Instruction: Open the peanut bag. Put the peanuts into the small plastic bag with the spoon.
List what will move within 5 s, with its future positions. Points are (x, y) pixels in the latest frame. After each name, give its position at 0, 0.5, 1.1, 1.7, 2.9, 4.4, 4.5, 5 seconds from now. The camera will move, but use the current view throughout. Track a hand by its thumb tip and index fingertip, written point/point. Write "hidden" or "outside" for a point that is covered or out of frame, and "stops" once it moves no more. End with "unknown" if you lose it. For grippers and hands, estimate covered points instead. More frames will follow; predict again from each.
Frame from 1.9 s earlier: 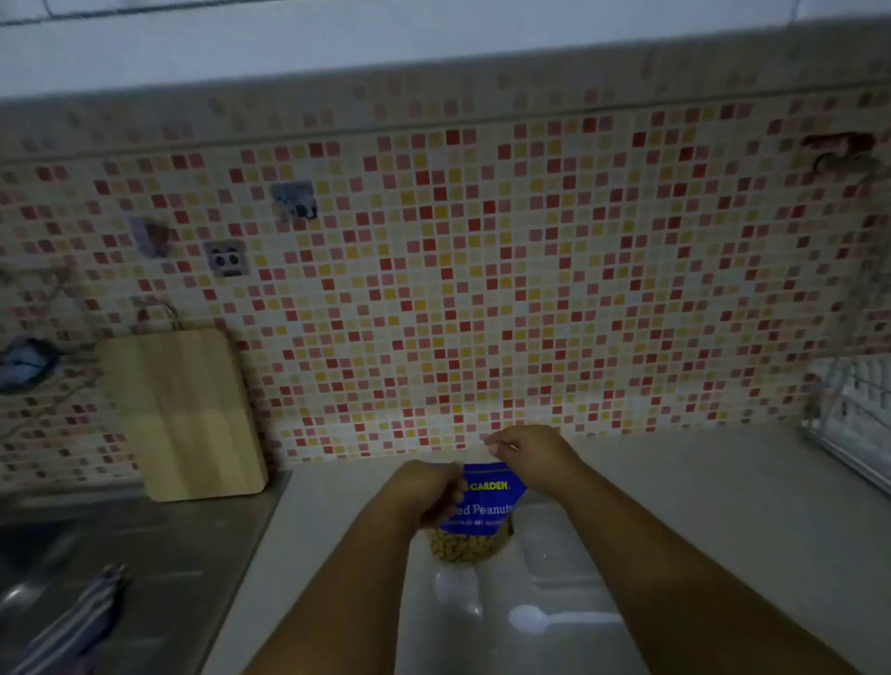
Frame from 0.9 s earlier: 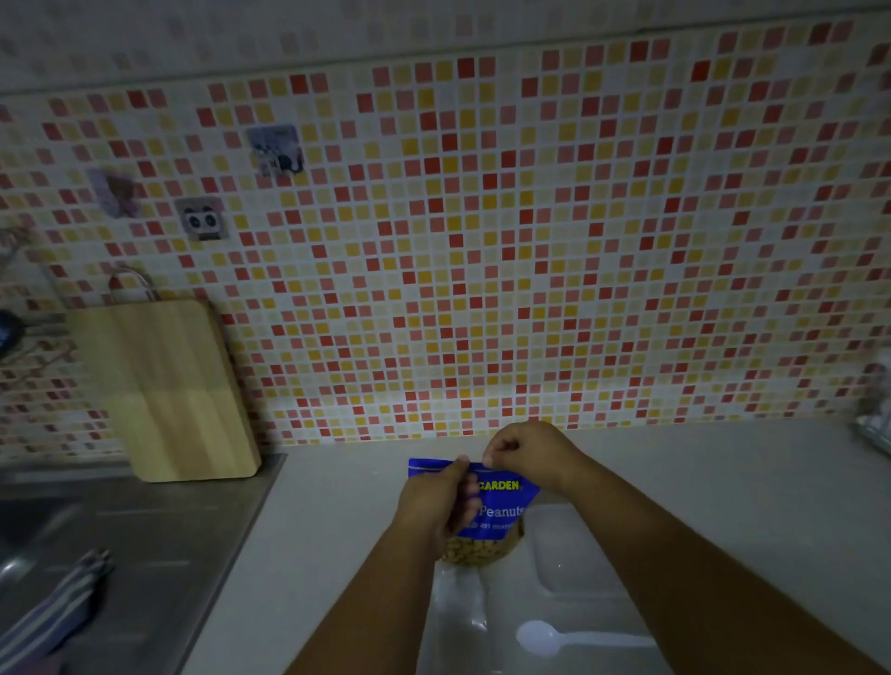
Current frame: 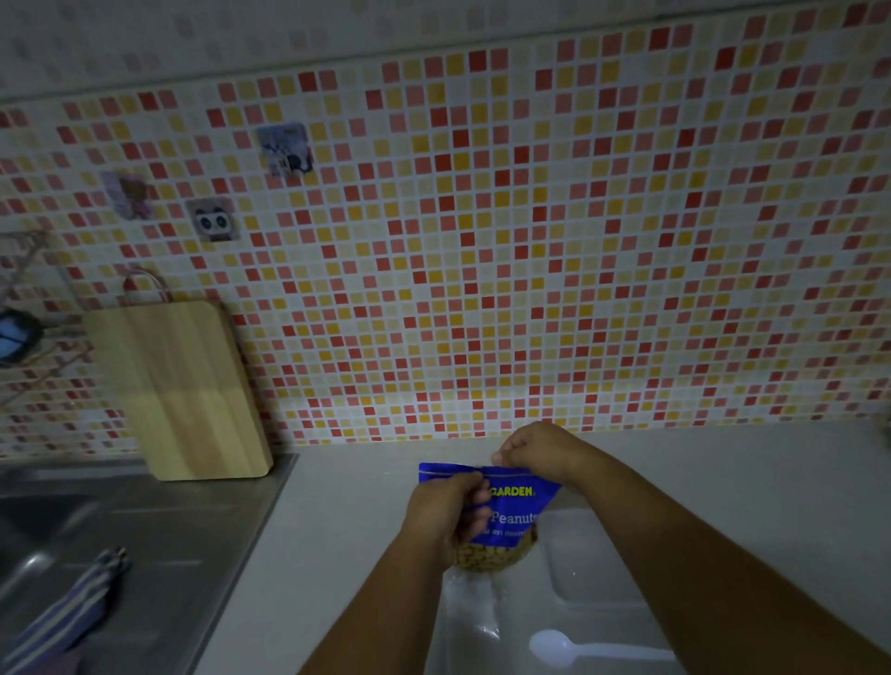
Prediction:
white plastic spoon: (583, 650) (583, 650) (583, 650) (583, 650) (583, 650) (564, 657) (545, 652) (510, 456)
left hand: (480, 476)/(490, 487) (483, 466)/(492, 483) (485, 475)/(494, 480) (480, 485)/(490, 494) (433, 454)/(464, 453) (456, 600)/(455, 592) (456, 596)/(457, 586) (439, 590)/(445, 586)
right hand: (489, 457)/(499, 462) (487, 462)/(495, 466) (487, 464)/(486, 464) (499, 439)/(489, 444) (511, 434)/(502, 439) (569, 657)/(569, 648) (542, 651)/(554, 647) (527, 463)/(508, 443)

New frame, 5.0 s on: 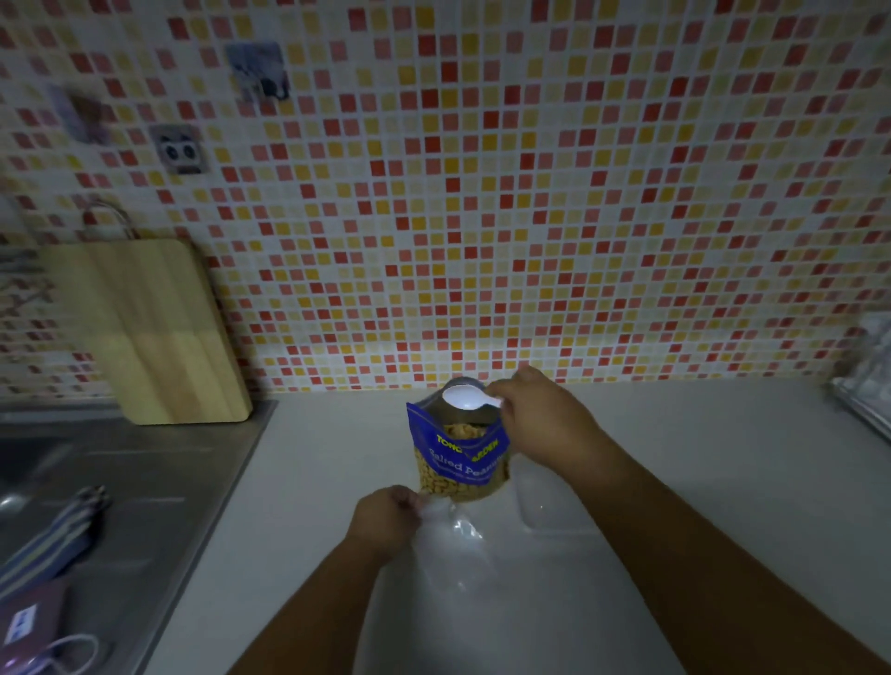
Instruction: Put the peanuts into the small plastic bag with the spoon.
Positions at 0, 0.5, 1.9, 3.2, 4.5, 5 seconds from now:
white plastic spoon: (487, 399) (469, 428) (508, 398) (478, 410) (489, 414) (509, 388)
small clear plastic bag: (450, 540) (444, 542) (443, 460) (420, 405) (398, 374) (436, 388)
left hand: (416, 520)/(422, 516) (422, 518)/(424, 514) (468, 466)/(445, 452) (446, 424)/(440, 397) (425, 389)/(415, 366) (448, 408)/(449, 363)
right hand: (503, 406)/(486, 387) (474, 410)/(477, 398) (466, 447)/(449, 442) (501, 391)/(498, 374) (535, 415)/(536, 418) (562, 390)/(562, 389)

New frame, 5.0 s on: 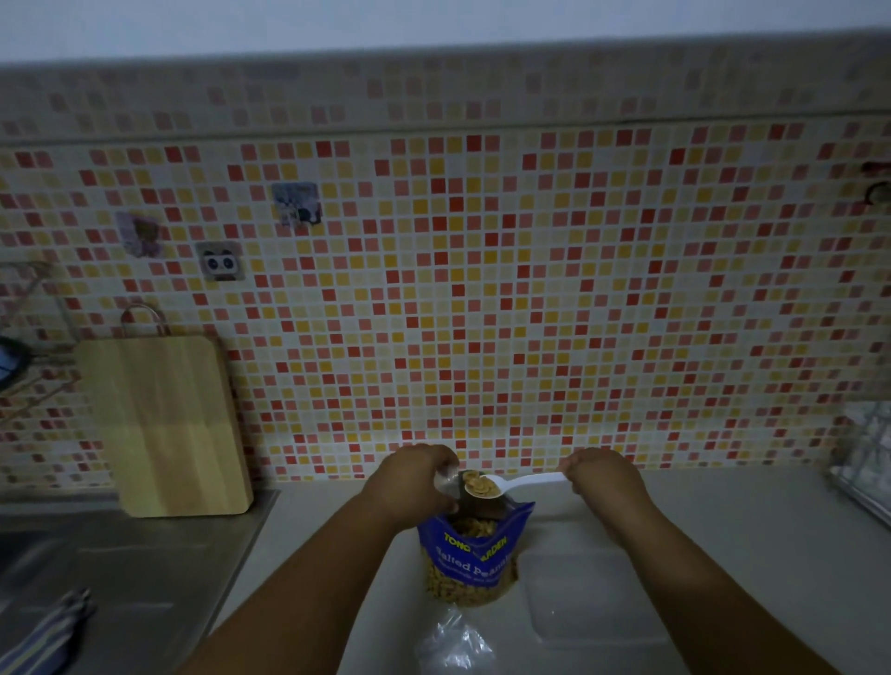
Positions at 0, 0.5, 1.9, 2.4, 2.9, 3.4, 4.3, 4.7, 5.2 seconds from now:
white plastic spoon: (515, 482) (509, 480) (479, 519) (506, 495) (509, 469) (483, 403) (488, 485) (491, 523) (491, 523)
small clear plastic bag: (447, 486) (472, 490) (421, 490) (416, 474) (459, 477) (439, 472) (462, 541) (491, 627) outside
left hand: (457, 504)/(457, 457) (475, 516)/(477, 468) (443, 470)/(434, 448) (442, 482)/(431, 450) (469, 500)/(463, 450) (458, 458)/(451, 437) (461, 468)/(469, 489) (487, 535)/(504, 551) (450, 667)/(422, 631)
right hand: (567, 484)/(567, 482) (557, 467)/(552, 467) (511, 505)/(510, 508) (551, 494)/(555, 496) (561, 460)/(553, 474) (514, 396)/(504, 383) (492, 471)/(481, 483) (520, 539)/(513, 556) outside

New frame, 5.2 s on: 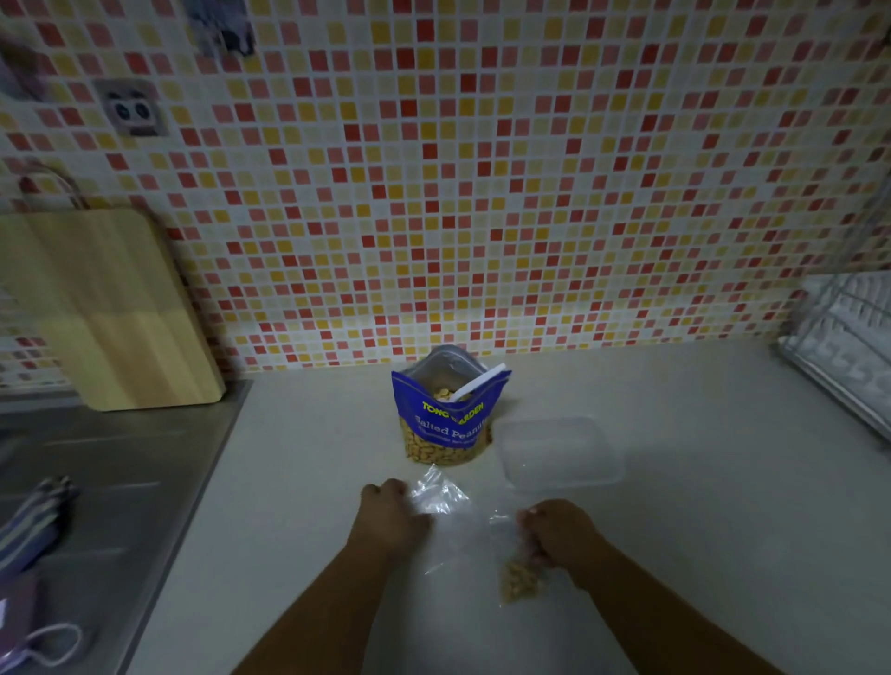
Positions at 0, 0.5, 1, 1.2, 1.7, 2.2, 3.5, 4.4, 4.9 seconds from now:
white plastic spoon: (473, 384) (473, 384) (473, 384) (473, 384) (473, 384) (473, 384) (459, 375) (461, 382) (487, 360)
small clear plastic bag: (444, 508) (438, 506) (421, 516) (420, 513) (420, 430) (441, 365) (404, 353) stops
left hand: (432, 513)/(405, 489) (411, 516)/(404, 486) (391, 505)/(396, 492) (388, 501)/(396, 484) (427, 408)/(434, 404) (459, 378)/(436, 357) (426, 379)/(413, 345) (425, 366)/(408, 348) (420, 381)/(413, 339)
right hand: (521, 515)/(523, 533) (464, 511)/(470, 497) (454, 503)/(456, 498) (441, 489)/(449, 470) (441, 383)/(431, 386) (454, 356)/(442, 360) (471, 356)/(472, 344) (498, 371)/(493, 380) (541, 364)/(543, 355)

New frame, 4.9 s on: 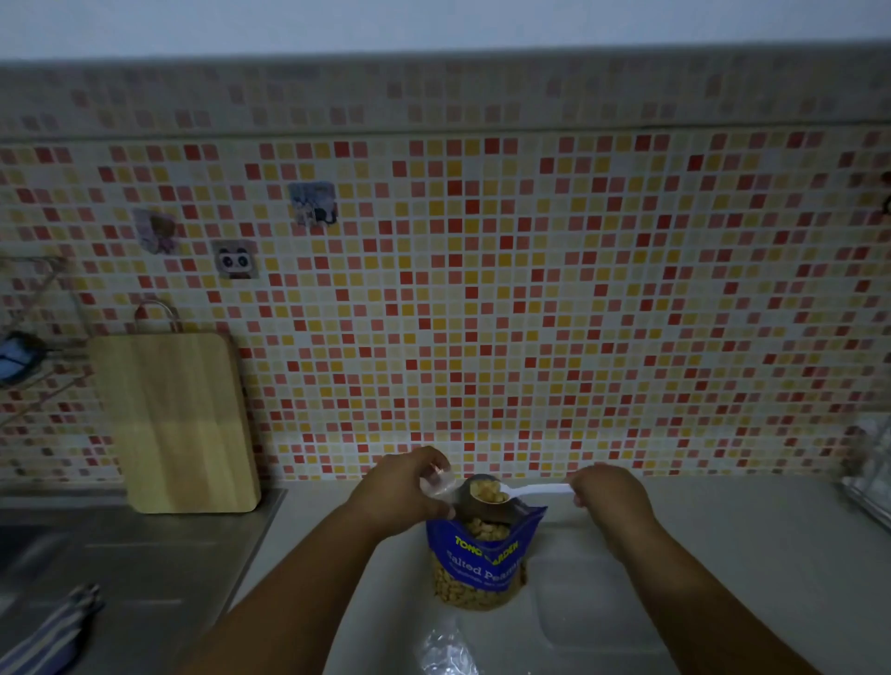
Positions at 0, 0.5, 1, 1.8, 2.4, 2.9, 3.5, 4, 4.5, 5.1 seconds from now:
white plastic spoon: (522, 491) (525, 483) (504, 461) (493, 529) (490, 520) (527, 494) (524, 477) (499, 410) (520, 504) (511, 522)
small clear plastic bag: (440, 486) (469, 492) (475, 476) (423, 485) (428, 507) (431, 485) (477, 486) (457, 471) (441, 518) outside
left hand: (454, 514)/(449, 467) (481, 516)/(479, 464) (497, 501)/(482, 463) (450, 471)/(442, 459) (454, 492)/(447, 477) (456, 495)/(443, 469) (493, 510)/(485, 465) (478, 458)/(466, 439) (464, 490)/(452, 472) (483, 629)/(490, 631)
right hand: (578, 500)/(580, 489) (584, 487)/(578, 476) (531, 427)/(519, 436) (512, 579)/(519, 545) (531, 497)/(521, 501) (576, 504)/(574, 491) (577, 482)/(574, 485) (535, 403)/(520, 393) (493, 513)/(491, 487) (494, 656)/(501, 665)

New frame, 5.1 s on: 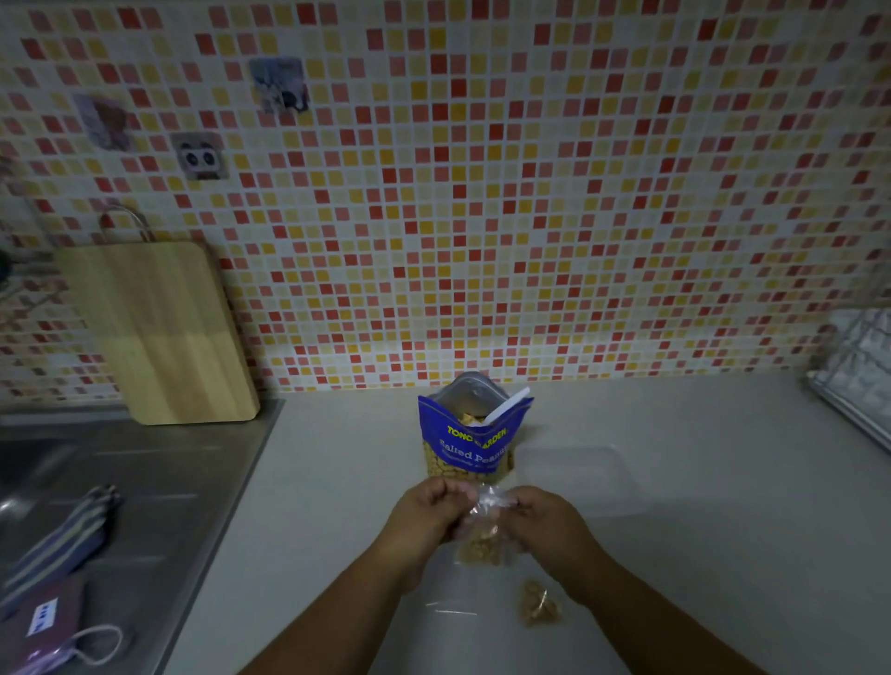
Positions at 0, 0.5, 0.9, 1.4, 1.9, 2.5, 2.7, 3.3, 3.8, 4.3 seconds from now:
white plastic spoon: (503, 408) (503, 408) (503, 408) (503, 408) (503, 408) (503, 408) (495, 412) (471, 413) (484, 408) (512, 386)
small clear plastic bag: (483, 529) (494, 581) (493, 578) (493, 578) hidden hidden hidden hidden hidden hidden
small clear plastic bag: (450, 587) (450, 536) (451, 537) (452, 481) (474, 406) (450, 386) (441, 387) (433, 382) (432, 391) (432, 376)
left hand: (474, 498)/(480, 499) (437, 519)/(429, 504) (418, 509)/(425, 505) (457, 471)/(464, 460) (484, 417)/(471, 406) (474, 407)/(467, 376) (466, 407)/(458, 380) (458, 394)/(449, 377) (457, 388)/(446, 376) (452, 397)/(440, 361)
right hand: (484, 518)/(491, 523) (503, 561)/(508, 579) (486, 575)/(497, 535) (468, 453)/(461, 450) (484, 404)/(473, 408) (491, 366)/(485, 361) (511, 401)/(510, 383) (481, 408)/(475, 392) (519, 403)/(517, 406) (573, 391)/(568, 391)

